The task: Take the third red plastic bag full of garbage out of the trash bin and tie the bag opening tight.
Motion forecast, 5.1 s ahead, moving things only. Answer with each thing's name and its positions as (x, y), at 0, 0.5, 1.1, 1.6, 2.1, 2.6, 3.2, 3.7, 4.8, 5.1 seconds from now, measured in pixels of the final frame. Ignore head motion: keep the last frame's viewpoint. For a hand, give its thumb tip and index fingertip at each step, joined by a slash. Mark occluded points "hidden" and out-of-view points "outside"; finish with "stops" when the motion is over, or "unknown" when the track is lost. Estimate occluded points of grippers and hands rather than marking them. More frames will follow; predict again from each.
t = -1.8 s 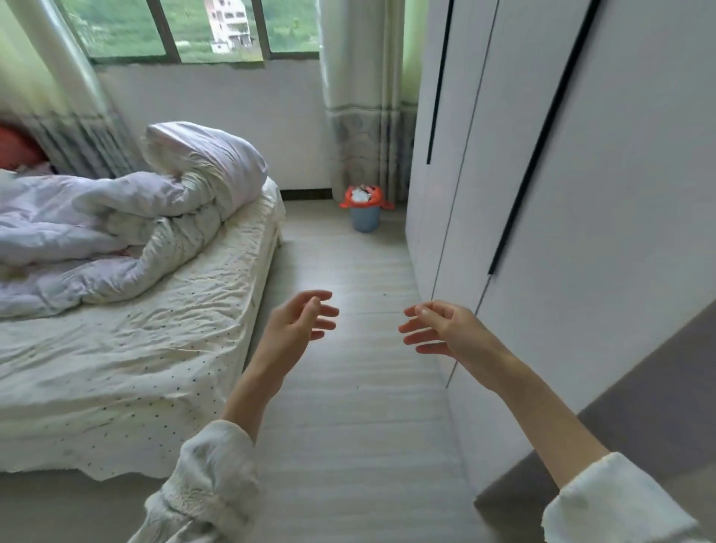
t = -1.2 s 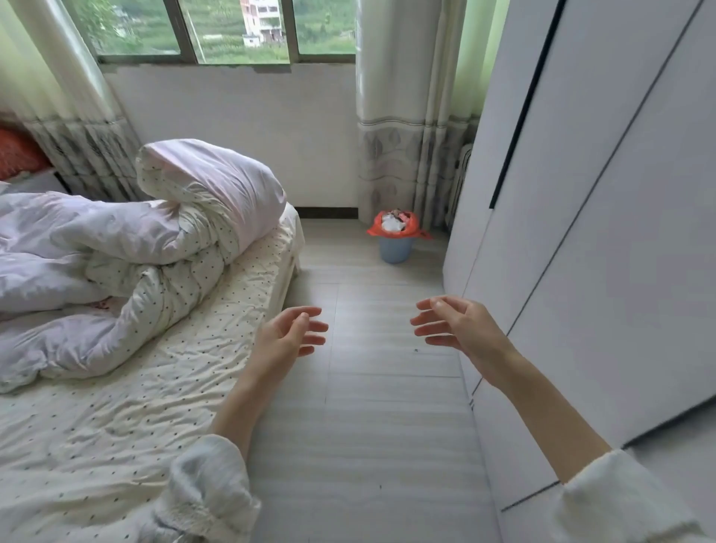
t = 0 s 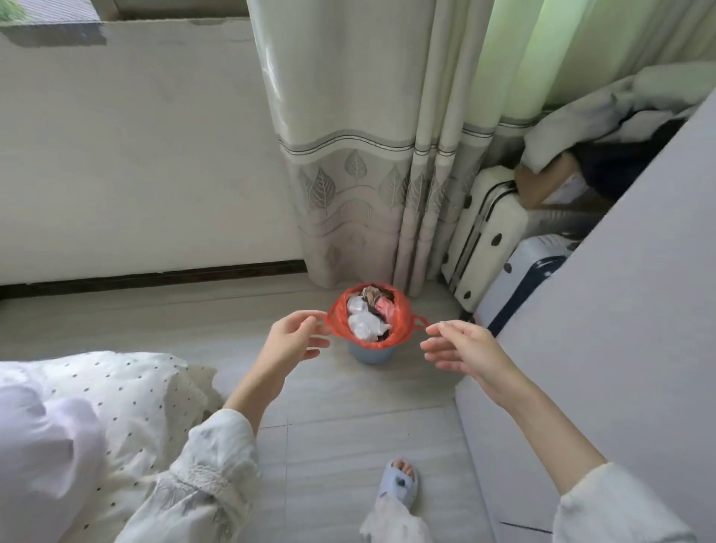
left hand: (312, 317)/(332, 316) (340, 315)/(346, 312) (340, 319)/(337, 323) (336, 312)/(337, 311) (335, 299)/(339, 301) (337, 300)/(340, 302) (349, 322)/(345, 324) (342, 325)/(340, 326) (336, 325)/(339, 326) (335, 328)/(336, 328)
right hand: (439, 324)/(424, 332) (406, 309)/(400, 312) (404, 324)/(406, 325) (398, 328)/(399, 328) (390, 327)/(392, 326) (389, 327)/(391, 327) (385, 342)/(384, 344) (394, 339)/(391, 338) (404, 335)/(401, 334) (402, 336)/(399, 333)

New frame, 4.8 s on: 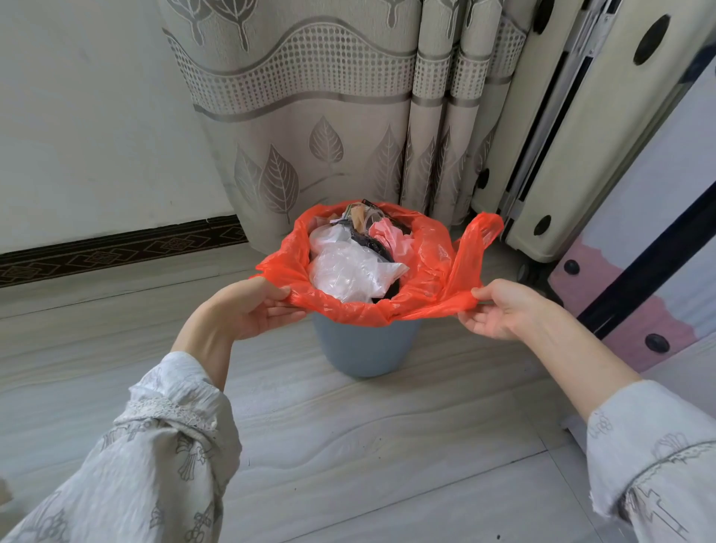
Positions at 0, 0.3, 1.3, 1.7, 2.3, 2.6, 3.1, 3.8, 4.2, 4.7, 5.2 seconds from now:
red plastic garbage bag: (369, 266) (368, 266) (368, 276) (370, 265) (378, 221) (388, 220) (392, 182) (135, 54) (117, 332) (276, 312) (305, 300)
left hand: (295, 296)/(302, 296) (292, 302)/(294, 300) (253, 238)/(264, 265) (279, 204)/(293, 206) (304, 43)/(308, 52) (324, 30)/(324, 16) outside unknown
right hand: (468, 299)/(464, 293) (463, 303)/(458, 293) (455, 212)/(467, 240) (437, 190)/(438, 203) outside/(427, 6) outside outside unknown

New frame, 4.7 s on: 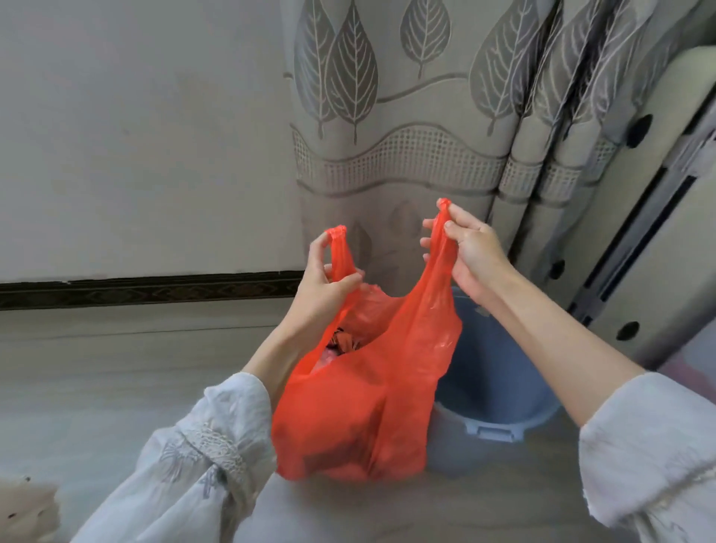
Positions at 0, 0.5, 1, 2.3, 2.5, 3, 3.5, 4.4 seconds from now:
red plastic garbage bag: (358, 397) (388, 389) (364, 442) (362, 492) (367, 502) stops
left hand: (362, 275)/(347, 229) (360, 274)/(337, 229) (331, 311)/(302, 297) (318, 374)/(334, 382) (342, 376)/(348, 401) (367, 410)/(364, 434) (352, 412)/(360, 426) (328, 365)/(344, 386)
right hand: (444, 224)/(434, 202) (450, 218)/(445, 199) (396, 297)/(411, 284) (405, 380)/(391, 384) (401, 395)/(390, 402) (376, 361)/(384, 400) (376, 407)/(366, 409) (386, 403)/(366, 391)

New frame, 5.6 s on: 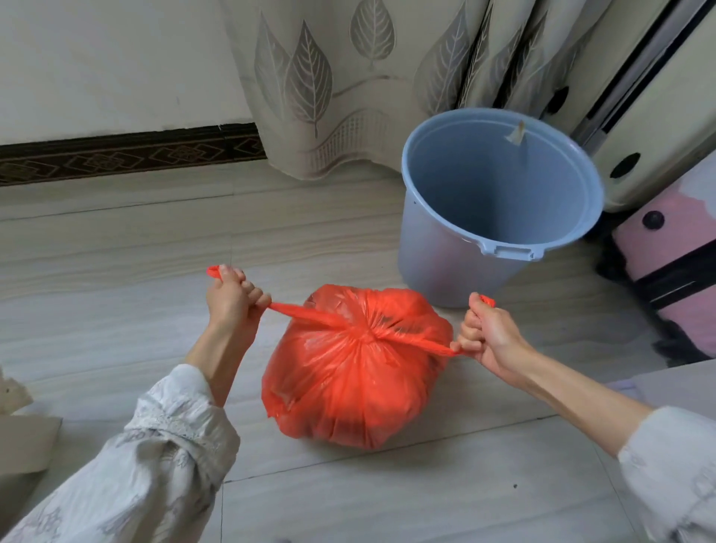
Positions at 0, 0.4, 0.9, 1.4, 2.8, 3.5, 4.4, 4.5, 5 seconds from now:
red plastic garbage bag: (356, 367) (349, 365) (352, 368) (335, 381) (331, 387) (341, 363) (349, 382) stops
left hand: (224, 264)/(242, 278) (296, 255)/(309, 263) (267, 278)/(287, 288) (257, 279)/(270, 296) (315, 281)/(306, 314) (319, 304)/(325, 298) (370, 327)/(364, 336) (367, 323)/(360, 334) (357, 329)/(353, 335)
right hand: (466, 291)/(477, 319) (441, 293)/(432, 308) (366, 301)/(366, 347) (357, 321)/(370, 379) (312, 305)/(321, 338) (339, 318)/(344, 327) (372, 327)/(376, 318) (371, 320)/(374, 313) (362, 315)/(355, 307)

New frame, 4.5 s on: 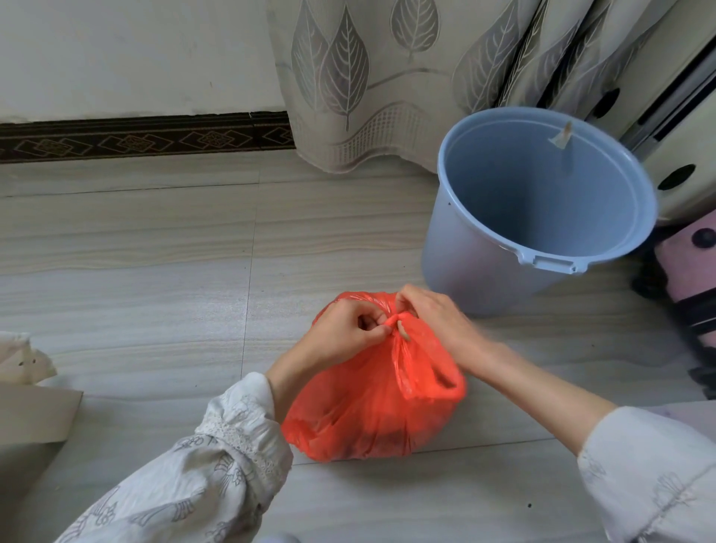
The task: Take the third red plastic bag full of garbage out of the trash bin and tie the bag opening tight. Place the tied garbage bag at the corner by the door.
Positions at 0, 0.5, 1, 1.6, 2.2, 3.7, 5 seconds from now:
red plastic garbage bag: (367, 386) (365, 383) (363, 383) (368, 377) (386, 374) hidden hidden
left hand: (390, 326)/(383, 337) (380, 331)/(376, 338) (372, 318)/(382, 310) (353, 314)/(352, 319) (355, 356)/(364, 340) unknown
right hand: (395, 323)/(399, 316) (386, 317)/(380, 309) (388, 324)/(390, 314) (411, 333)/(428, 338) (417, 345)/(426, 352) unknown

